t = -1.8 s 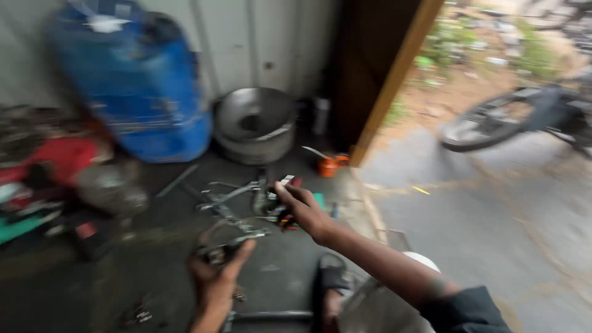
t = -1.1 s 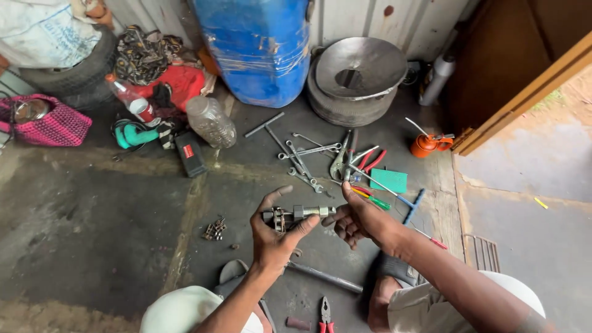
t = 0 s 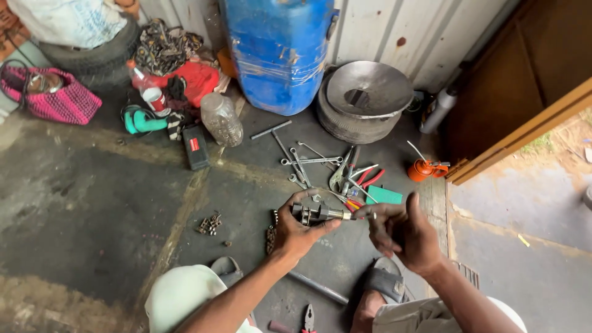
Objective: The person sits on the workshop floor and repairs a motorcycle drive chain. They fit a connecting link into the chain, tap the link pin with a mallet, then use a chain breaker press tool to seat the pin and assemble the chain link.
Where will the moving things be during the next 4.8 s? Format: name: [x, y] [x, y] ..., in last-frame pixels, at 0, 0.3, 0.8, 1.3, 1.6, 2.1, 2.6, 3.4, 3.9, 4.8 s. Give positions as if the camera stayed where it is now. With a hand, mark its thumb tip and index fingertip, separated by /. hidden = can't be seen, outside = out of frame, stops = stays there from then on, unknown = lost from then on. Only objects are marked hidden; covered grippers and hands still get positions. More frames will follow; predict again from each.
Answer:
motorcycle drive chain: [272, 237] [292, 211] [288, 211] [301, 221] [272, 234] [291, 213] [294, 218] [275, 236] [269, 224] [267, 217]
chain breaker press tool: [319, 215] [310, 203] [307, 204] [321, 216] [324, 214] [310, 206] [312, 211] [330, 225] [337, 203] hidden
left hand: [338, 225]/[318, 195] [327, 210]/[306, 186] [322, 211]/[305, 185] [336, 226]/[318, 196] [337, 223]/[319, 197] [323, 213]/[306, 191] [326, 218]/[309, 194] [337, 234]/[321, 206] [296, 184]/[302, 190] [311, 191]/[305, 192]
right hand: [417, 190]/[361, 216] [394, 209]/[340, 241] [364, 201]/[325, 246] [389, 180]/[343, 205] [421, 178]/[361, 193] [393, 206]/[341, 248] [360, 203]/[329, 249] [351, 206]/[345, 220] [363, 185]/[352, 198] [319, 211]/[317, 210]

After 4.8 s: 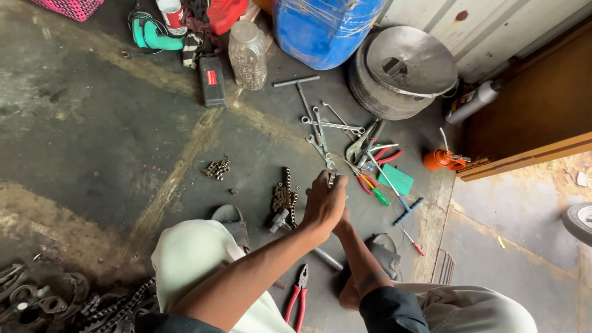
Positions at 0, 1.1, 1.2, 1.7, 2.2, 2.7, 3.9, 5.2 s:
motorcycle drive chain: [286, 196] [274, 214] [276, 213] [274, 212] [291, 209] [284, 210] [292, 218] [292, 202]
left hand: [342, 178]/[330, 175] [327, 185]/[340, 192] [324, 183]/[345, 188] [340, 195]/[358, 191] [359, 210]/[362, 209] [357, 214]/[355, 221] [340, 273]/[335, 275] [372, 212]/[373, 217]

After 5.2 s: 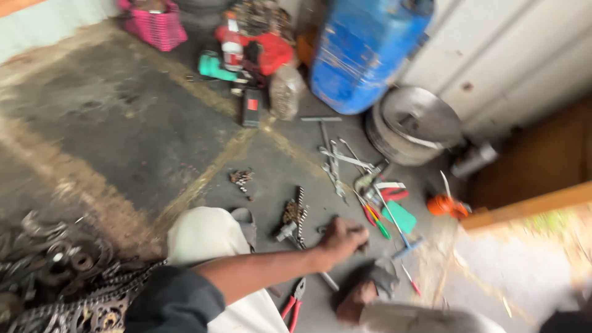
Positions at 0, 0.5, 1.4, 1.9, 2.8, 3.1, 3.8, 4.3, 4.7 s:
motorcycle drive chain: [297, 213] [288, 225] [295, 188] [295, 187] [295, 187] [295, 192] stops
left hand: [365, 235]/[365, 241] [357, 208]/[362, 213] [360, 223]/[367, 217] [359, 223]/[360, 228] [358, 222]/[362, 224] [359, 222]/[362, 224] [357, 223]/[358, 219] [357, 223]/[357, 218] [353, 228]/[357, 222]
right hand: [412, 196]/[421, 179] [351, 240]/[349, 225] [368, 225]/[363, 221] [376, 220]/[370, 217] [372, 222]/[364, 224] [374, 216]/[365, 219] [376, 216]/[369, 214] [371, 229]/[374, 213] [375, 230]/[376, 215]

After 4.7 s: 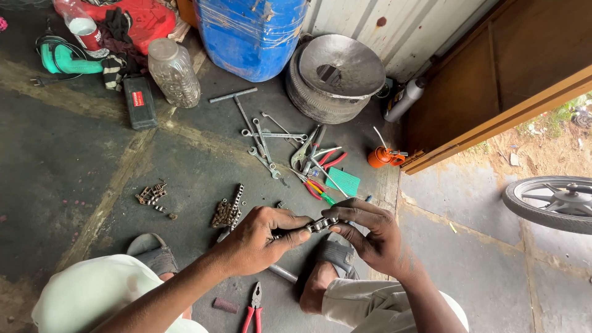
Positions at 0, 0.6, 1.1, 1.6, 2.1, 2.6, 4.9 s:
motorcycle drive chain: [231, 213] [232, 213] [234, 212] [235, 210] [233, 213] [234, 214] [64, 97]
left hand: [308, 238]/[312, 225] [306, 235]/[309, 225] [309, 234]/[314, 226] [312, 234]/[312, 226] [312, 233]/[312, 227] [311, 235]/[312, 230] [45, 3]/outside
right hand: [333, 232]/[331, 213] [330, 233]/[326, 214] [328, 222]/[324, 202] [327, 216]/[326, 192] [326, 217]/[329, 194] [325, 221]/[328, 197] unknown

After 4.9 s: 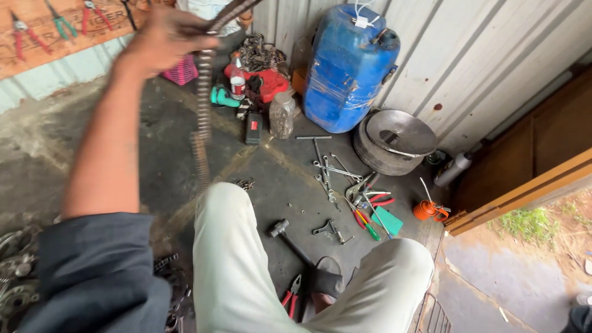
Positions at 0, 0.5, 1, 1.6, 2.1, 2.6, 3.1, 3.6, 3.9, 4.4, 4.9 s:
motorcycle drive chain: [204, 93] [286, 183] [237, 229] [216, 230] [216, 226] [212, 231] [217, 225] [214, 228] [217, 226] [220, 223] [221, 221]
left hand: [216, 45]/[213, 29] [229, 196]/[223, 186] [208, 246]/[206, 245] [191, 255]/[181, 253] [281, 212]/[282, 205] [277, 206]/[282, 205] [290, 203]/[294, 204] [289, 220]/[286, 214] [283, 213]/[283, 211] stops

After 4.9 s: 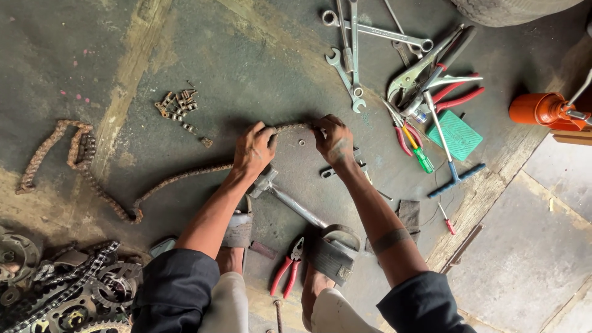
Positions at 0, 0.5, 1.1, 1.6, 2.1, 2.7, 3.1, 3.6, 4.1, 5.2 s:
motorcycle drive chain: [171, 179] [167, 183] [165, 196] [169, 192] [168, 192] [169, 191] [167, 193] [168, 192] [163, 192] [163, 193]
metal-handled mallet: [288, 201] [288, 201] [288, 201] [288, 201] [288, 201] [281, 196] [325, 187] [368, 151] [325, 146] [322, 147]
left hand: [273, 137]/[270, 131] [239, 168]/[228, 157] [225, 155]/[211, 146] [268, 134]/[269, 124] [276, 130]/[276, 123] [278, 129]/[273, 130] [275, 129]/[270, 132] [277, 128]/[276, 124] stops
right hand: [315, 130]/[314, 124] [314, 129]/[313, 125] [312, 130]/[311, 124] [312, 130]/[311, 126] [310, 131]/[309, 126] [285, 211]/[295, 192] [316, 201]/[326, 186] [345, 148]/[356, 140] [306, 149]/[319, 124] [306, 151]/[313, 139]

